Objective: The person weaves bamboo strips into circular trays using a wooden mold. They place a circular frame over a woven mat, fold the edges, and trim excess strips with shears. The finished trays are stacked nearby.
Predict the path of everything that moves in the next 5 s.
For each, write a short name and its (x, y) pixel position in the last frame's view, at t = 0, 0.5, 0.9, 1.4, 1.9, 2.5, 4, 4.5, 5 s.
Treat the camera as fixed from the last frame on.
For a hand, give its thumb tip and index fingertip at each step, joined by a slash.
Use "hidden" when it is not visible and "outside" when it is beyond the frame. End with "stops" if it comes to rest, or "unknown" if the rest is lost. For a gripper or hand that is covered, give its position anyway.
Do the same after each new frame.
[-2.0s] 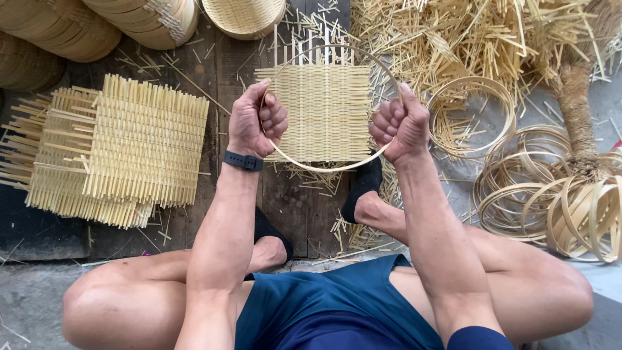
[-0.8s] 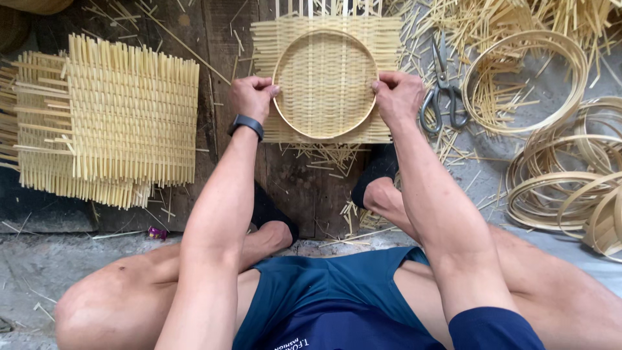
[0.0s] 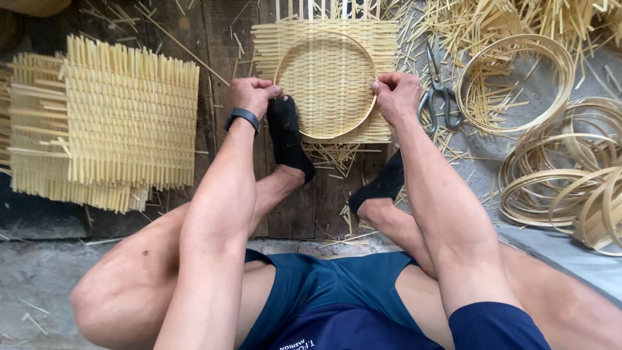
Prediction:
thin bamboo hoop: (326, 85) (325, 84) (325, 71) (335, 69) (339, 66) (327, 74) (335, 85) (365, 66) (323, 102)
woven bamboo mat: (326, 82) (326, 82) (327, 54) (337, 46) (341, 52) (330, 61) (343, 82) (379, 63) (326, 92)
round wooden mold: hidden hidden hidden hidden hidden hidden hidden (372, 60) (325, 97)
metal shears: (437, 89) (437, 89) (437, 89) (437, 89) (437, 89) (437, 89) (437, 89) (437, 89) (418, 105)
left hand: (278, 87)/(271, 83) (278, 87)/(272, 85) (324, 25)/(321, 7) (327, 18)/(327, 14) (329, 21)/(331, 20) (326, 15)/(319, 29) (313, 49)/(289, 21) (353, 91)/(359, 92) (350, 101)/(309, 85)
right hand: (377, 83)/(379, 80) (376, 80)/(382, 75) (303, 132)/(299, 82) (309, 119)/(306, 84) (345, 29)/(343, 9) (352, 22)/(349, 34) (334, 19)/(349, 13) (479, 98)/(483, 102) (413, 134)/(434, 120)

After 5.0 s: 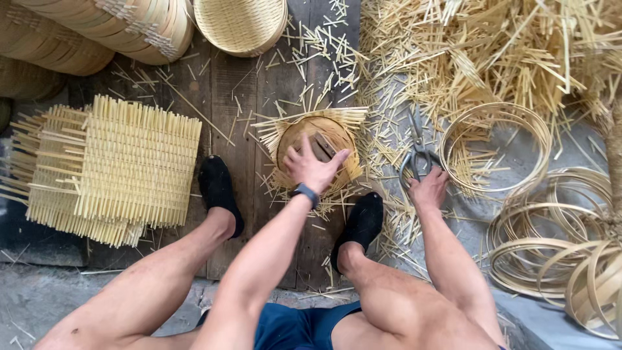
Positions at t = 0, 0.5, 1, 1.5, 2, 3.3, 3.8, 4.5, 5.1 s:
thin bamboo hoop: (315, 153) (319, 143) (315, 157) (315, 151) (329, 144) (330, 154) (327, 151) (324, 153) (329, 156)
woven bamboo mat: (313, 149) (322, 143) (315, 157) (317, 151) (331, 144) (328, 156) (328, 149) (324, 153) (325, 154)
round wooden mold: (317, 149) (322, 140) (320, 159) (322, 151) (335, 142) (337, 159) (332, 153) (324, 153) (331, 158)
metal shears: (419, 151) (412, 169) (412, 146) (392, 159) (382, 164) (377, 143) (376, 142) (389, 146) (373, 141)
left hand: (340, 154)/(303, 136) (335, 162)/(309, 114) (304, 165)/(333, 147) (309, 167)/(321, 128) (346, 164)/(326, 122) (333, 186)/(345, 133) (320, 165)/(324, 126) (341, 166)/(295, 126) (336, 180)/(316, 125)
right hand: (410, 181)/(432, 169) (400, 187)/(405, 187) (375, 176)/(384, 163) (371, 177)/(386, 179) (379, 177)/(400, 173) (398, 152)/(403, 146) (385, 157)/(405, 145) (392, 165)/(417, 145) (389, 150)/(401, 144)

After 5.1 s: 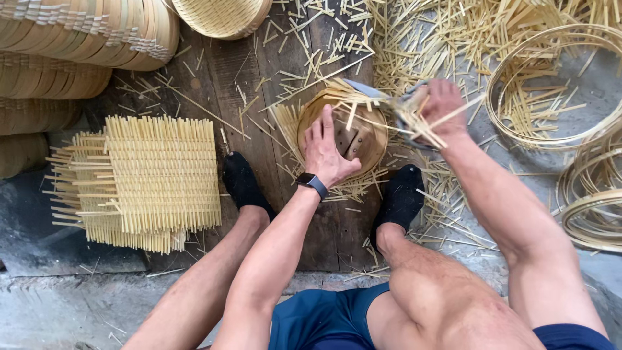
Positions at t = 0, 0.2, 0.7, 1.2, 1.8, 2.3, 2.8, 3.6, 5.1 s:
thin bamboo hoop: (342, 136) (338, 135) (334, 136) (334, 136) (342, 145) (334, 143) (332, 141) (324, 129) (343, 140)
woven bamboo mat: (338, 134) (337, 133) (334, 132) (334, 132) (342, 145) (334, 143) (332, 141) (324, 129) (343, 140)
round wooden mold: (345, 137) (342, 137) (336, 134) (337, 135) (346, 145) (337, 142) (334, 140) (328, 127) (343, 143)
metal shears: (397, 103) (403, 106) (405, 105) (403, 106) (390, 108) (393, 112) (388, 103) (442, 144) (422, 77)
left hand: (356, 160)/(321, 104) (348, 168)/(331, 104) (364, 153)/(318, 106) (351, 168)/(340, 110) (336, 182)/(362, 127) (355, 163)/(350, 119) (344, 170)/(356, 134) (357, 135)/(316, 101) (304, 131)/(300, 129)
right hand: (416, 112)/(429, 102) (427, 109)/(437, 103) (427, 111)/(438, 107) (426, 109)/(437, 102) (409, 116)/(421, 99) (406, 113)/(423, 105) (407, 112)/(420, 104) (441, 159)/(454, 150) (380, 149)/(382, 150)

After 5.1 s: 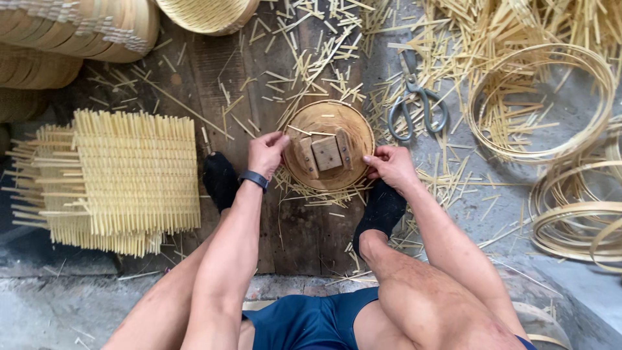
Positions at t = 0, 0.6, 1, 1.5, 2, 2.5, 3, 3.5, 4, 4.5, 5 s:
thin bamboo hoop: (328, 146) (324, 143) (315, 144) (316, 152) (294, 134) (276, 130) outside outside (196, 5) stops
woven bamboo mat: (328, 146) (324, 143) (315, 144) (316, 152) (294, 134) (276, 130) outside outside (196, 5) stops
round wooden mold: (328, 149) (326, 139) (320, 139) (337, 146) (393, 147) (395, 146) (402, 143) (397, 149) (334, 132) (327, 121) (327, 116)
woven bamboo mat: (137, 172) (137, 172) (137, 172) (137, 172) (137, 172) (137, 172) (137, 172) (137, 172) (137, 172) (141, 159) (110, 158)
left hand: (287, 135)/(283, 132) (284, 154)/(292, 154) (307, 173)/(311, 172) (297, 159)/(299, 139) (248, 111)/(264, 129) (334, 149)/(323, 129) (224, 30)/(228, 19) (218, 23)/(226, 10) (295, 122)/(294, 112) (202, 164)/(156, 145) (124, 146)/(133, 157)
right hand: (365, 157)/(366, 158) (366, 161)/(361, 161) (352, 162)/(350, 165) (348, 146)/(348, 135) (440, 144)/(395, 128) (430, 149)/(400, 135) (438, 145)/(413, 131) (431, 151)/(408, 140) (386, 119)/(355, 119) (372, 148)/(359, 158) (374, 147)/(365, 152)

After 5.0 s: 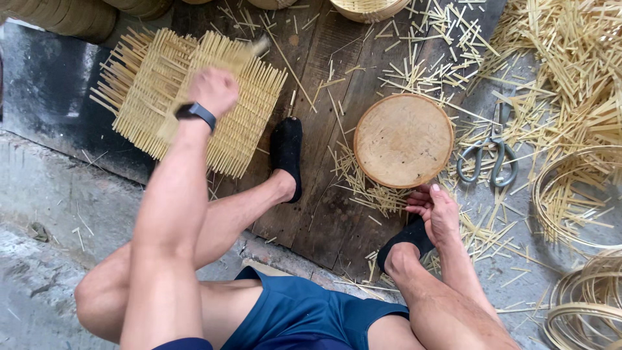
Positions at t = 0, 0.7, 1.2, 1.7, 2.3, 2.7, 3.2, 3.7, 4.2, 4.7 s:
woven bamboo mat: (216, 83) (407, 152) (398, 144) (391, 137) (414, 155) stops
thin bamboo hoop: hidden hidden (617, 204) (615, 200) outside outside (450, 330) (453, 194) (434, 153) (411, 147)
left hand: (229, 78)/(229, 92) (386, 191)/(404, 176) (363, 136)/(361, 124) (359, 131)/(342, 104) (458, 159)/(467, 130) (513, 214)/(501, 212) (442, 132)/(428, 195) (382, 103)/(393, 125) (374, 80)/(371, 104) (365, 126)/(365, 117)
right hand: (434, 186)/(421, 187) (438, 175)/(443, 168) (444, 166)/(452, 160) (534, 212)/(537, 213) outside (559, 236)/(576, 228) (452, 215)/(457, 215) (597, 176)/(540, 178) (511, 151)/(497, 152) (454, 157)/(459, 155)

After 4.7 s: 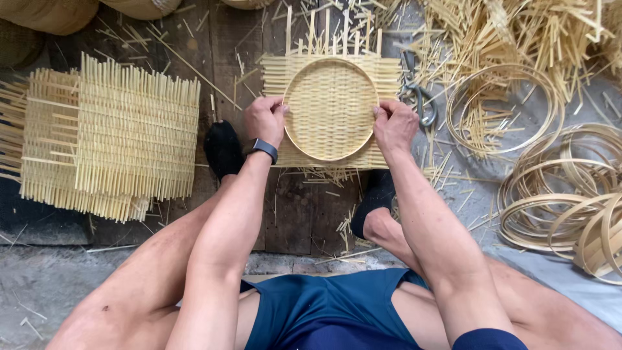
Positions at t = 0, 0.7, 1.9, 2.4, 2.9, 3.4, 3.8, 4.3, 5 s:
woven bamboo mat: (330, 110) (330, 110) (330, 110) (335, 91) (337, 95) (332, 92) (333, 104) (340, 111) (334, 112)
thin bamboo hoop: (330, 109) (329, 112) (336, 118) (331, 102) (330, 103) (333, 89) (334, 101) (342, 103) (334, 108)
left hand: (285, 106)/(281, 97) (281, 105)/(280, 98) (295, 98)/(287, 86) (320, 63)/(321, 63) (321, 57)/(324, 61) (324, 50)/(323, 60) (323, 58)/(316, 62) (309, 50)/(290, 37) (288, 91)/(287, 97)
right hand: (376, 107)/(379, 104) (375, 109)/(378, 107) (374, 115)/(393, 93) (319, 148)/(307, 111) (309, 158)/(307, 115) (345, 51)/(346, 58) (355, 62)/(356, 88) (306, 57)/(308, 64) (294, 67)/(305, 65)

